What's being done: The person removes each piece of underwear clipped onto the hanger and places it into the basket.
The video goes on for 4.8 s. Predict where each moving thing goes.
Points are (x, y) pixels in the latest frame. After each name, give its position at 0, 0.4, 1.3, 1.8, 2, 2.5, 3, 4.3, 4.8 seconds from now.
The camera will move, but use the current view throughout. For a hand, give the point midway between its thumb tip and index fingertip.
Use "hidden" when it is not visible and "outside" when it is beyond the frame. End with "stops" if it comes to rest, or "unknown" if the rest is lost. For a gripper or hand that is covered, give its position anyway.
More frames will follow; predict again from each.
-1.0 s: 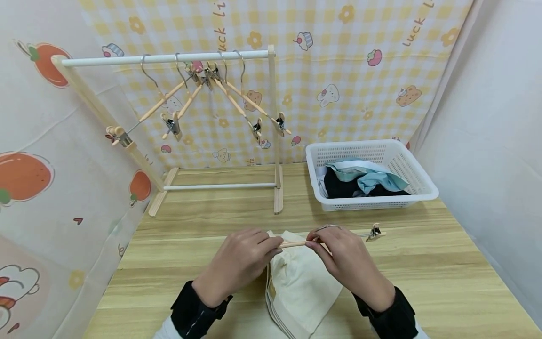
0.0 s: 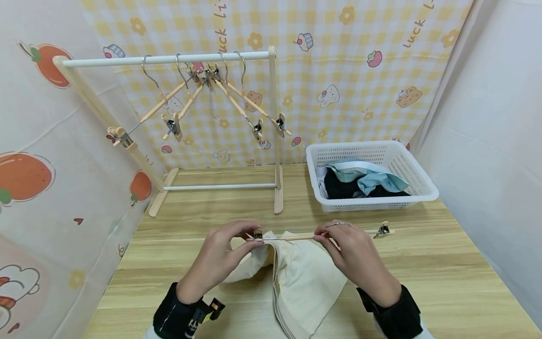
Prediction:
wooden clip hanger: (320, 236) (320, 237) (318, 237) (316, 237) (311, 238) (299, 242) (297, 242) (254, 228) (253, 228)
cream underwear: (296, 279) (295, 279) (286, 287) (286, 287) (286, 287) (286, 287) (286, 287) (286, 287) (282, 289)
left hand: (258, 239) (257, 241) (255, 244) (262, 237) (271, 236) (295, 239) (296, 247) (255, 232) (253, 231)
right hand: (314, 238) (313, 238) (312, 239) (309, 239) (305, 239) (296, 241) (294, 243) (267, 264) (266, 288)

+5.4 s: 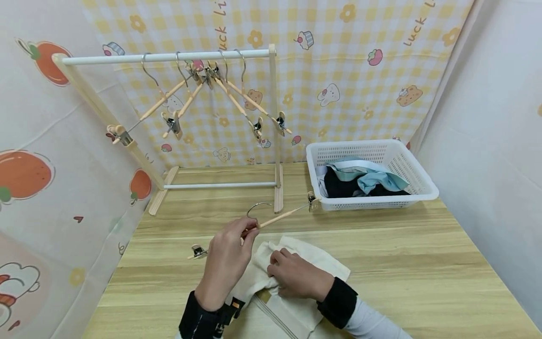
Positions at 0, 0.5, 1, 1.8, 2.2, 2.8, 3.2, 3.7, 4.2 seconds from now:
wooden clip hanger: (254, 229) (253, 229) (249, 227) (241, 226) (240, 226) (240, 227) (239, 228) (227, 223) (200, 217)
cream underwear: (281, 287) (281, 285) (288, 264) (352, 180) (363, 156) (366, 160) (360, 173) stops
left hand: (255, 231) (254, 232) (250, 230) (241, 228) (241, 228) (241, 228) (239, 229) (228, 223) (200, 215)
right hand: (274, 288) (278, 280) (298, 256) (369, 172) (379, 139) (374, 136) (373, 138) (356, 148) (336, 188)

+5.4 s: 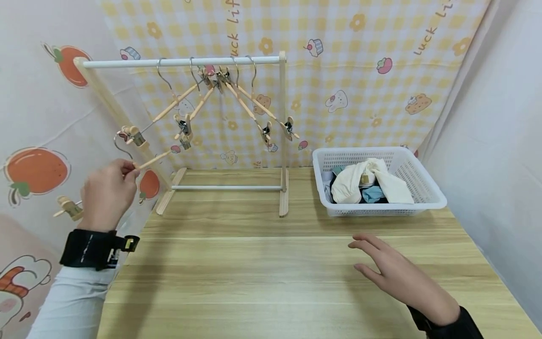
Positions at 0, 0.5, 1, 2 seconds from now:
wooden clip hanger: (132, 171) (101, 128) (100, 101) hidden
left hand: (130, 170) (95, 124) (94, 96) unknown

